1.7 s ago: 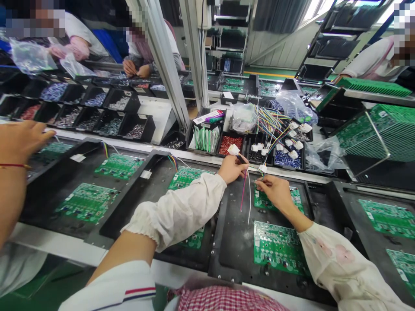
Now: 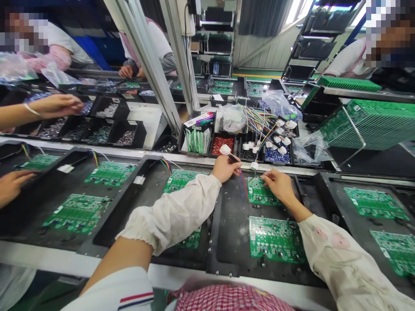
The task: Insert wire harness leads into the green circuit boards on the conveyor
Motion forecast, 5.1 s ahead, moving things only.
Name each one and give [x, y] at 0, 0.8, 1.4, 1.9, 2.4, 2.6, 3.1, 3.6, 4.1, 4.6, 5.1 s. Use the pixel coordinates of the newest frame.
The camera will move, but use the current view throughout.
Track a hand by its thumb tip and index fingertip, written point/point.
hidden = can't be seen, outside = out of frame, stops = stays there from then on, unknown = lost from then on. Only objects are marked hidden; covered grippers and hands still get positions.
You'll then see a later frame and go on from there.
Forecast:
multicolored wire harness with white connector: [239, 162] [237, 161] [239, 163] [239, 166] [243, 170] [245, 172] [243, 170] stops
multicolored wire harness with white connector: hidden hidden hidden hidden hidden hidden [268, 137] [252, 208] [250, 216] [239, 207] [240, 205]
left hand: [242, 164]/[240, 162] [241, 163]/[239, 160] [242, 166]/[240, 164] [243, 167]/[242, 167] [241, 172]/[241, 174] [239, 182]/[238, 186] [262, 156]/[260, 158] [258, 209]/[254, 197] [259, 222]/[252, 211] [246, 207]/[240, 200] [245, 205]/[241, 199]
right hand: [262, 176]/[264, 177] [249, 194]/[252, 199] [247, 181]/[251, 183] [247, 184]/[248, 187] [245, 180]/[247, 181] [285, 187]/[288, 178] [333, 243]/[335, 244] [316, 234]/[314, 226] [258, 228]/[265, 237] [254, 222]/[256, 224] [254, 229]/[256, 229]

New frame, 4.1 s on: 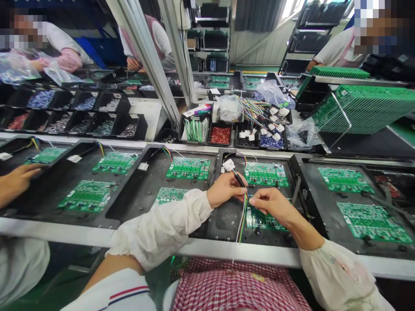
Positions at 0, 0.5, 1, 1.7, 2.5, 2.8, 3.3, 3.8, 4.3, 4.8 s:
multicolored wire harness with white connector: [244, 190] [235, 185] [236, 184] [239, 185] stops
left hand: [252, 192]/[246, 186] [240, 183]/[235, 178] [240, 182]/[236, 177] [242, 184]/[239, 179] stops
right hand: [251, 200]/[258, 208] [249, 199]/[251, 201] [249, 205]/[251, 205] [250, 198]/[249, 198] [250, 200]/[250, 201] [250, 200]/[249, 201] [250, 203]/[249, 205] [248, 207]/[248, 210] [250, 200]/[249, 201] [249, 201]/[250, 204]

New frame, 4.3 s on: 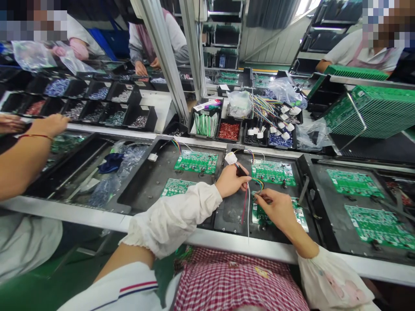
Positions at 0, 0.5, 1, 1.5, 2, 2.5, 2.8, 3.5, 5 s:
multicolored wire harness with white connector: [248, 179] [249, 180] [248, 180] [250, 179] [249, 178] [250, 179] [252, 180] [251, 185] [151, 169]
black tray with two green circuit boards: [362, 204] [362, 204] [362, 204] [362, 204] [362, 204] [362, 204] [362, 204] [362, 204] [318, 193]
left hand: [251, 179]/[247, 174] [251, 179]/[247, 175] [250, 176]/[246, 172] [251, 179]/[246, 175] [251, 179]/[247, 176] [250, 178]/[246, 175] [248, 182]/[247, 183] [240, 192]/[241, 196] [282, 141]/[283, 139]
right hand: [257, 196]/[256, 197] [256, 196]/[256, 200] [255, 206]/[257, 210] [269, 190]/[270, 191] [271, 191]/[272, 191] [262, 203]/[266, 206] [254, 195]/[258, 199] [258, 197]/[262, 199] [271, 207]/[277, 220]

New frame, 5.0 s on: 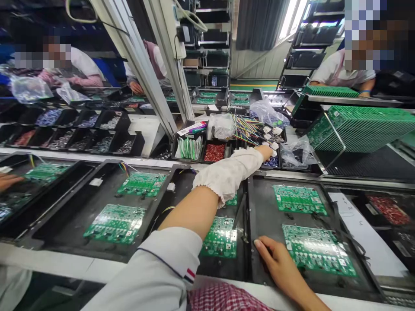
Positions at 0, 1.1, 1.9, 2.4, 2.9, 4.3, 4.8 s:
black tray with two green circuit boards: [302, 226] [252, 222] stops
handful of small blue components: [268, 156] [234, 212] [234, 215] [235, 213] [240, 215] [241, 230] [230, 247]
left hand: [268, 160]/[269, 158] [245, 206]/[239, 214] [244, 213]/[242, 214] [244, 208]/[242, 212] [246, 212]/[249, 212] [252, 230]/[252, 229] [243, 237]/[243, 242]
right hand: [255, 241]/[263, 256] [251, 214]/[250, 212] [250, 200]/[248, 201] [249, 201]/[248, 201] [260, 200]/[260, 203] [272, 201]/[273, 203] [252, 245]/[256, 252]

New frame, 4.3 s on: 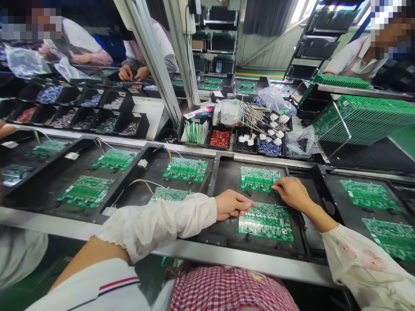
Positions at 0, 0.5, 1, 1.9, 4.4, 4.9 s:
handful of small blue components: [245, 206] [234, 222] [233, 227] [248, 230] hidden hidden
small white components: hidden hidden hidden hidden [233, 110] [252, 139]
left hand: [256, 206]/[255, 207] [246, 214]/[246, 218] [252, 221]/[247, 227] [266, 230]/[256, 232] [240, 108]/[237, 107] [254, 133]/[251, 143]
right hand: [273, 186]/[274, 188] [254, 220]/[258, 227] [253, 226]/[257, 229] [270, 230]/[269, 232] [305, 226]/[307, 235] [299, 215]/[303, 225]

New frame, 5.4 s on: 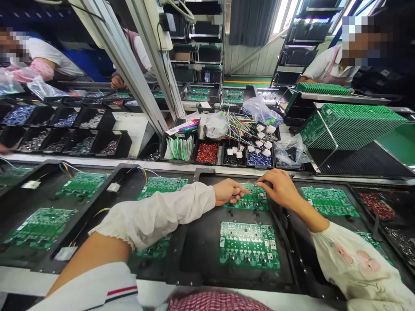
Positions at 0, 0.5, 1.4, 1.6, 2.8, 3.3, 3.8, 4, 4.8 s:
multicolored wire harness with white connector: hidden hidden hidden hidden hidden hidden hidden [255, 134] [229, 203]
small white components: [243, 193] [239, 193] [239, 196] [238, 198] [244, 235] [248, 234] hidden hidden hidden
left hand: [248, 188]/[248, 195] [247, 193]/[247, 192] [241, 194]/[246, 197] [246, 193]/[242, 198] [255, 234]/[249, 237] [255, 235]/[253, 241] [238, 126]/[240, 128] [262, 146]/[264, 150] [230, 195]/[226, 184]
right hand: [256, 185]/[257, 186] [260, 187]/[259, 187] [256, 184]/[259, 186] [256, 184]/[261, 186] [268, 230]/[270, 231] [261, 230]/[261, 229] [261, 230]/[263, 232] [263, 227]/[266, 230] [264, 229]/[268, 232]

